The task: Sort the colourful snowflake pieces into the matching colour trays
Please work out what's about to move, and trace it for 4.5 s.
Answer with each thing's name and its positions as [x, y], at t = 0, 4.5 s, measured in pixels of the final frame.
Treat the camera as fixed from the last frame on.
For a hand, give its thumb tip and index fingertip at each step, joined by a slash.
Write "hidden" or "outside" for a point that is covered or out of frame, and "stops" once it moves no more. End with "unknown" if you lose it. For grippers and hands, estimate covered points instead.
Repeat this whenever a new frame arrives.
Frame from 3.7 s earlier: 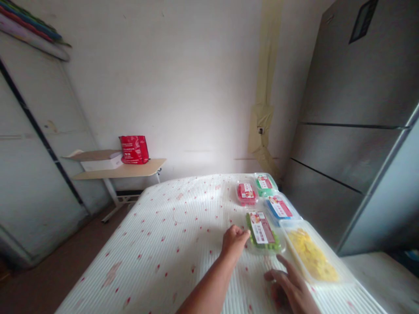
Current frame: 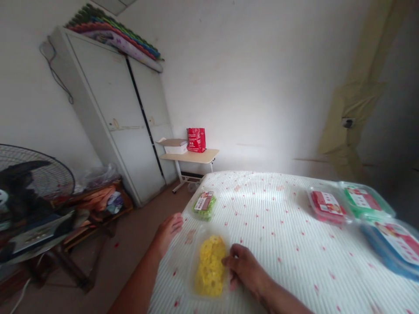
clear box of yellow pieces: [210, 263] [182, 251]
left hand: [178, 214]/[181, 214] [172, 235]/[177, 226]
right hand: [224, 261]/[229, 261] [384, 208]/[383, 217]

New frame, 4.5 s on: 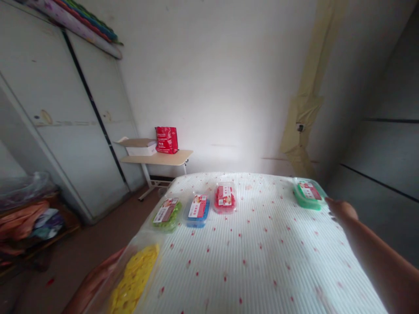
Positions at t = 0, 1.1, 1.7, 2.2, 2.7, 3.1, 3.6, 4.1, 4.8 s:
small clear plastic tray: [225, 201] [225, 201] [225, 201] [226, 200] [243, 241] [244, 245] [232, 244] [237, 247] [243, 251]
small clear lid with label: [225, 194] [225, 194] [225, 194] [226, 196] [248, 236] [250, 240] [239, 241] [245, 244] [255, 251]
bunch of red snowflake pieces: [225, 200] [225, 200] [225, 200] [226, 200] [240, 242] [241, 245] [232, 244] [237, 246] [244, 253]
large clear plastic tray: [308, 194] [198, 272] [180, 270] stops
large clear lid with label: [309, 190] [197, 267] [178, 265] stops
bunch of green snowflake pieces: [308, 195] [198, 274] [180, 272] stops
left hand: [118, 261]/[130, 246] [118, 267]/[127, 254] [117, 267]/[127, 252] [93, 262]/[110, 250] outside/[214, 280] [235, 244]/[246, 239] [239, 247]/[217, 231] [241, 249]/[223, 230] [241, 252]/[232, 230]
right hand: [324, 199]/[324, 206] [213, 293]/[216, 303] [221, 258]/[223, 255] [229, 203]/[235, 208] [261, 244]/[262, 253] [263, 251]/[260, 260] [257, 274]/[258, 267] [258, 279]/[263, 278] [268, 280]/[276, 278]

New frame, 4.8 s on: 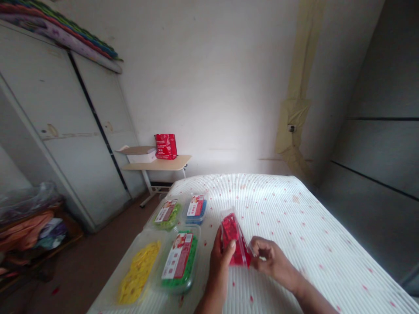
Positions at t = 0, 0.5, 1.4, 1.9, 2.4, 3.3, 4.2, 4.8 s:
small clear plastic tray: [233, 240] [237, 240] [240, 240] [240, 231] [226, 232] [235, 235] [230, 230] [285, 194]
small clear lid with label: [242, 238] [248, 238] [264, 224] [265, 215] [266, 214] [245, 239] [241, 238] [241, 242]
bunch of red snowflake pieces: [235, 242] [241, 243] [260, 258] [253, 267] stops
left hand: [232, 241]/[226, 224] [238, 244]/[222, 225] [240, 249]/[223, 225] [247, 250]/[223, 223] [218, 246]/[210, 225] [211, 242]/[221, 223] [209, 240]/[218, 223] [208, 239]/[218, 223]
right hand: [254, 262]/[260, 259] [257, 250]/[252, 237] [275, 232]/[277, 236] [273, 228]/[276, 233] [274, 229]/[272, 227] [259, 233]/[255, 226] [254, 263]/[249, 261] [297, 211]/[297, 211]

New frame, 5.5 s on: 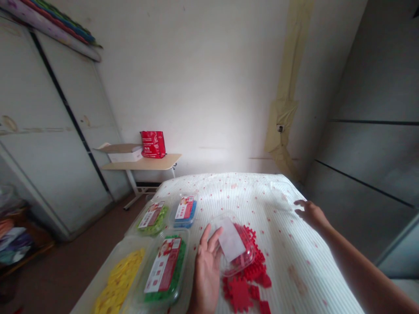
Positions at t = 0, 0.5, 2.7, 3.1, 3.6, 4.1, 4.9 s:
small clear lid with label: [232, 243] [232, 242] [177, 273] stops
large clear plastic tray: [165, 269] [165, 269] [179, 255] [186, 251] [223, 247] [219, 247] [221, 252]
large clear lid with label: [163, 264] [163, 264] [175, 250] [184, 245] [221, 241] [227, 235] [228, 242]
bunch of green snowflake pieces: [166, 270] [166, 270] [182, 255] [190, 250] [223, 247] [216, 249] [218, 256]
left hand: [197, 244]/[209, 226] [198, 245]/[209, 226] [171, 301]/[184, 282] [181, 287]/[193, 271] [226, 285]/[233, 277] [223, 267]/[200, 231] [224, 263]/[209, 239]
right hand: [297, 210]/[294, 206] [295, 208]/[290, 201] [213, 313]/[215, 305] [215, 279]/[206, 267] [240, 277]/[227, 263] [239, 260]/[235, 248] [240, 278]/[236, 276]

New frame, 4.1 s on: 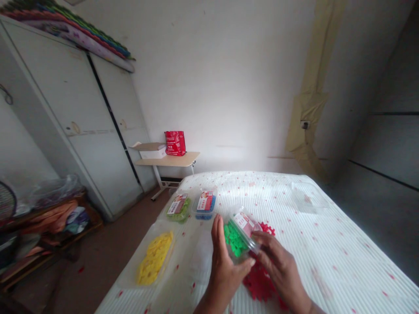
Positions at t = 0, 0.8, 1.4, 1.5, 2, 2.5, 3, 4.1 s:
large clear plastic tray: [239, 237] [241, 241] [243, 244] [243, 243] [244, 240] [246, 237] [261, 236] [230, 221]
large clear lid with label: [246, 227] [248, 233] [253, 238] [255, 238] [266, 232] [284, 219] [279, 220] [270, 220]
bunch of green snowflake pieces: [236, 239] [238, 246] [239, 246] [240, 245] [242, 238] [244, 233] [259, 238] [270, 258]
left hand: [242, 256]/[221, 220] [244, 252]/[230, 229] [242, 255]/[233, 233] [242, 256]/[233, 232] [243, 252]/[237, 235] [238, 249]/[242, 234] [250, 247]/[271, 245] [233, 240]/[208, 220]
right hand: [258, 251]/[254, 240] [259, 266]/[256, 264] [266, 274]/[272, 278] [268, 270]/[275, 276] [276, 253]/[278, 261] [291, 233]/[294, 243] [285, 235]/[292, 248] [285, 231]/[285, 223]

